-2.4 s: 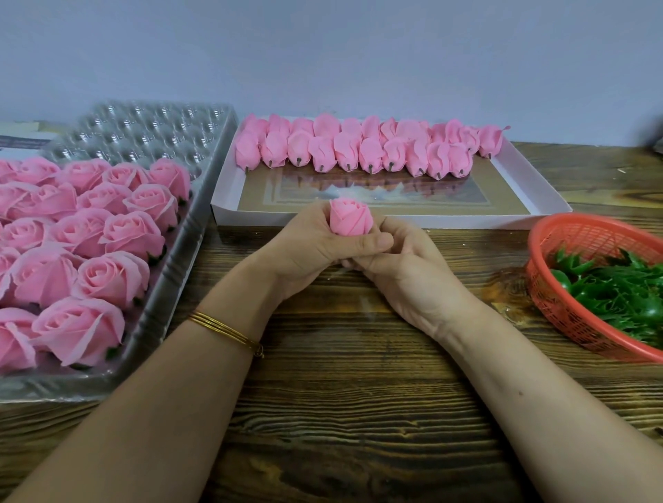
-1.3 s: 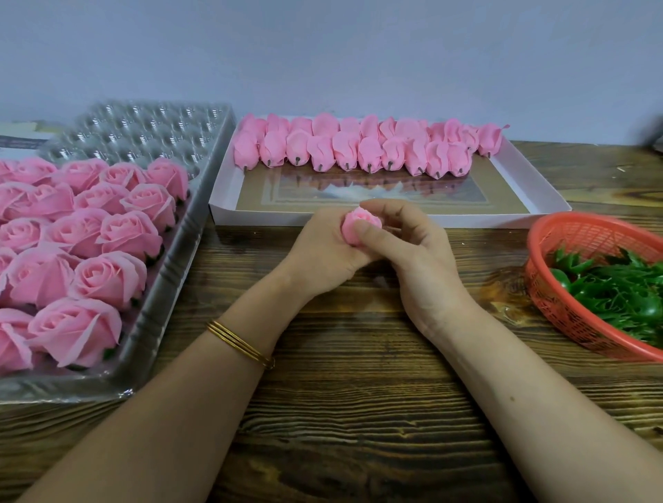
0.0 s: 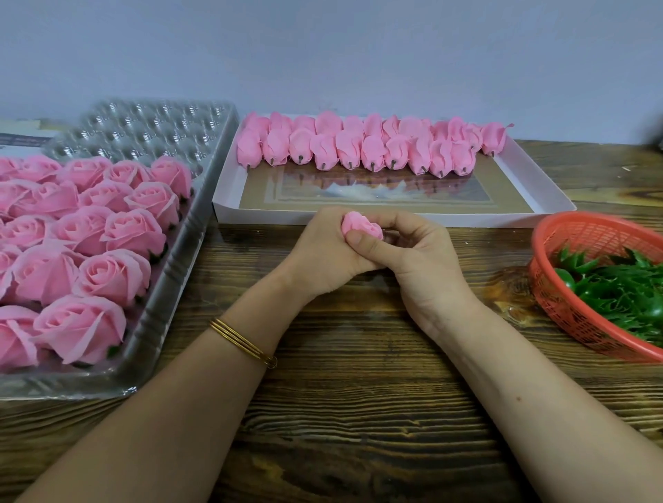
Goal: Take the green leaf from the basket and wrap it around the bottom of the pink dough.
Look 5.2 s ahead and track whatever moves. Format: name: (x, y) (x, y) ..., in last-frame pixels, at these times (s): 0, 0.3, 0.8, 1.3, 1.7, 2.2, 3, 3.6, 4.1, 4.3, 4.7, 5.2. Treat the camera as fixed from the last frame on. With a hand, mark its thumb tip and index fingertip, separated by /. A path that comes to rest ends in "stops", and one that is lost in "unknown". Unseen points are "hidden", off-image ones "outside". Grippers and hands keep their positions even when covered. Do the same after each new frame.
pink dough rose: (362, 227) (363, 230) (361, 228) (363, 227) (362, 229) (366, 237) (371, 234) (383, 236) (379, 236) (376, 237) (374, 233) (377, 241)
left hand: (383, 259)/(376, 248) (391, 281)/(398, 248) (386, 279)/(385, 248) (391, 273)/(388, 244) (392, 270)/(393, 243) (396, 269)/(396, 244) (376, 254)/(375, 256) (393, 245)/(394, 253) (380, 244)/(389, 258) (384, 248)/(384, 262) (388, 261)/(386, 256) (403, 286)/(402, 260)
right hand: (350, 239)/(352, 223) (360, 237)/(356, 221) (358, 234)/(353, 219) (352, 240)/(358, 218) (353, 243)/(353, 220) (360, 211)/(348, 209) (337, 233)/(339, 198) (348, 215)/(336, 208) (341, 220)/(346, 200) (338, 226)/(355, 196) (337, 237)/(355, 195) (356, 246)/(357, 227)

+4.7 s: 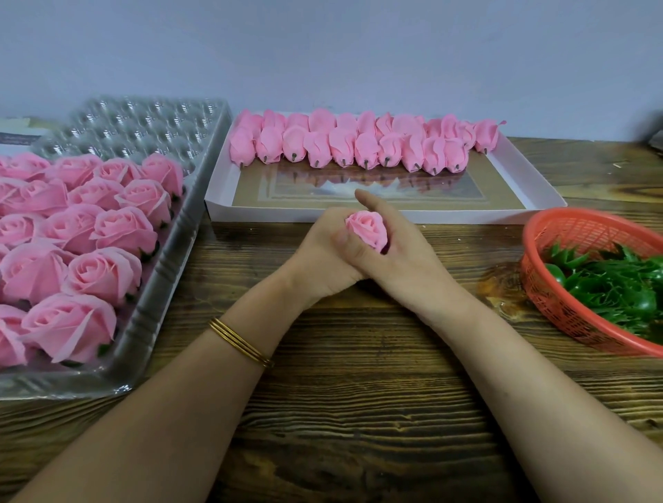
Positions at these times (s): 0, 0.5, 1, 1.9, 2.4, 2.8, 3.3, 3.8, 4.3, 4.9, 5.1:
left hand: (381, 257)/(380, 253) (396, 282)/(395, 257) (387, 288)/(386, 269) (389, 280)/(377, 265) (390, 279)/(375, 267) (386, 270)/(380, 247) (384, 273)/(384, 254) (383, 274)/(384, 249) (393, 273)/(388, 240) (387, 270)/(383, 249) (388, 272)/(384, 251)
right hand: (330, 234)/(348, 192) (348, 243)/(349, 224) (343, 244)/(331, 218) (369, 209)/(354, 210) (366, 213)/(356, 209) (364, 204)/(357, 208) (341, 224)/(348, 214) (337, 239)/(347, 213) (357, 204)/(355, 215) (334, 236)/(350, 211) (339, 240)/(347, 204)

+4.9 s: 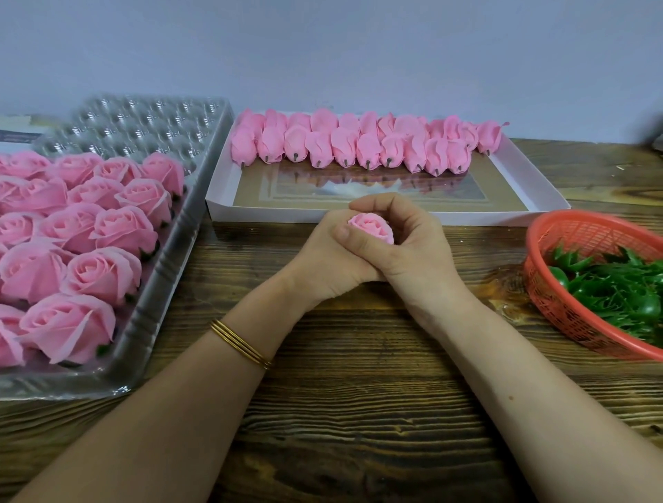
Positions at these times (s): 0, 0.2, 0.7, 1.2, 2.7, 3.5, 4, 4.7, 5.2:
pink dough rose: (371, 229) (372, 230) (376, 239) (378, 235) (371, 227) (357, 218) (345, 203) (349, 205) (355, 209)
left hand: (388, 271)/(385, 250) (390, 274)/(386, 252) (405, 285)/(394, 262) (399, 286)/(397, 262) (397, 285)/(403, 254) (404, 256)/(394, 246) (397, 237)/(395, 222) (403, 233)/(380, 217) (410, 251)/(391, 226)
right hand: (336, 237)/(352, 212) (341, 241)/(349, 205) (382, 208)/(371, 208) (347, 236)/(342, 221) (342, 234)/(346, 209) (390, 228)/(358, 192) (391, 241)/(359, 207) (355, 249)/(337, 216) (353, 251)/(339, 210)

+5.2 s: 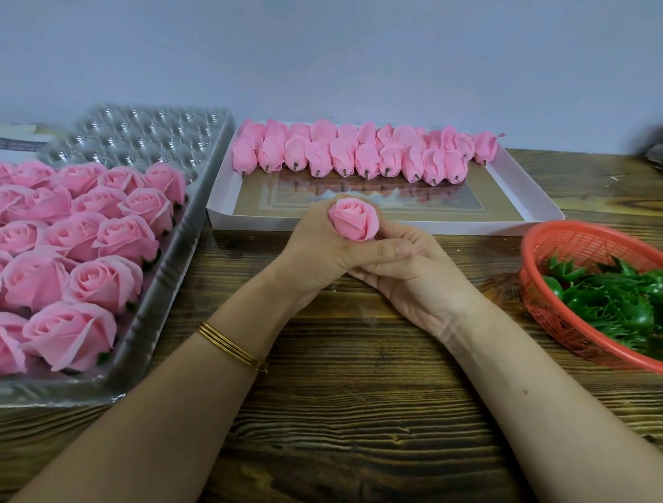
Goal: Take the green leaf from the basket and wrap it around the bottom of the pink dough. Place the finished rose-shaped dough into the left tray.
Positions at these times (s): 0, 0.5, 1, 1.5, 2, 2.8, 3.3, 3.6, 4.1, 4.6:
pink dough rose: (353, 219) (363, 206) hidden hidden hidden (244, 102) (186, 110) hidden hidden hidden
left hand: (406, 261)/(388, 236) (401, 223)/(372, 164) (394, 226)/(375, 204) (375, 229)/(360, 217) (368, 227)/(362, 221) (268, 109)/(263, 113) (203, 140)/(193, 132) (196, 171)/(185, 162) (193, 176)/(188, 179) (190, 186)/(185, 170)
right hand: (351, 260)/(337, 220) (356, 251)/(351, 227) (355, 268)/(345, 234) (350, 268)/(359, 227) (347, 267)/(359, 227) (347, 253)/(362, 221) (351, 250)/(358, 224) (349, 249)/(357, 225) (356, 246)/(358, 227) (357, 245)/(357, 228)

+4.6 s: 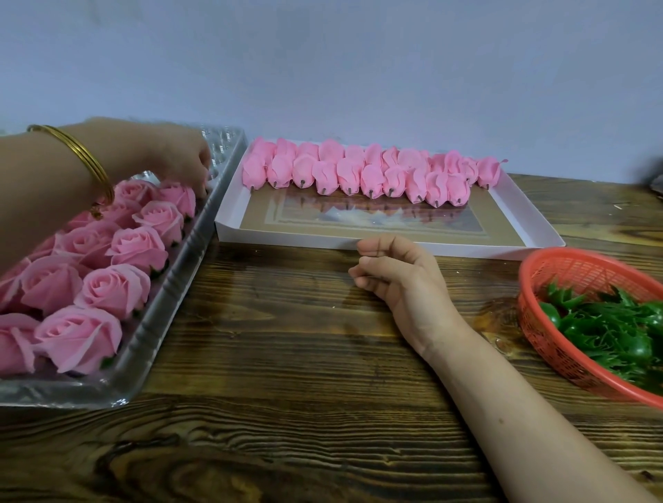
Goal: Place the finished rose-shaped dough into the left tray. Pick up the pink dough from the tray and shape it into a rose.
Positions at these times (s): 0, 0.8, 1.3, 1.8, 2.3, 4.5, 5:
left hand: (201, 199)/(196, 184) (203, 194)/(199, 180) (203, 206)/(196, 186) (221, 196)/(198, 177) (320, 160)/(316, 154) (327, 229)/(336, 215) (325, 229)/(335, 217)

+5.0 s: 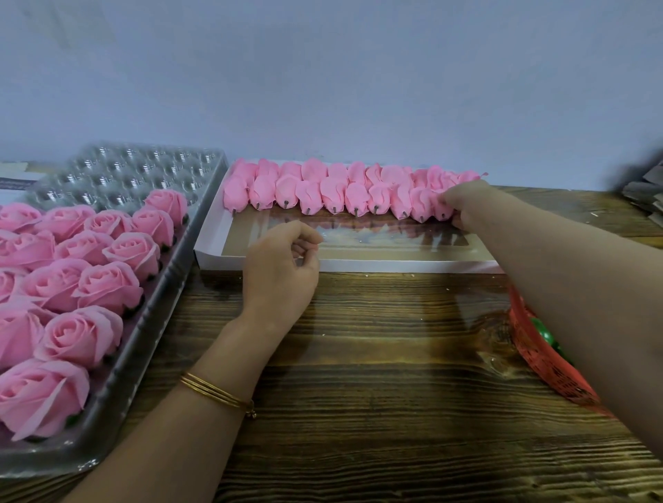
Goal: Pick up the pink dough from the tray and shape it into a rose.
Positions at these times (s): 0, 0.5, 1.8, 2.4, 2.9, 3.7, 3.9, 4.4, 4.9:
pink dough rose: (442, 205) (439, 206) (430, 171) (342, 227) (335, 260) (325, 281) (321, 272) (342, 291) (341, 296)
left hand: (311, 252)/(321, 240) (312, 253)/(321, 240) (314, 246)/(318, 232) (351, 235)/(345, 228) (370, 248)/(380, 243) (373, 268)/(381, 267) (368, 267)/(370, 255) (377, 280)/(364, 276) (377, 283)/(371, 286)
right hand: (436, 205)/(444, 197) (430, 204)/(444, 199) (438, 170)/(445, 178) (358, 221)/(365, 248) (349, 253)/(355, 243) (347, 280)/(355, 238) (364, 274)/(352, 245) (351, 257)/(349, 251) (347, 266)/(352, 253)

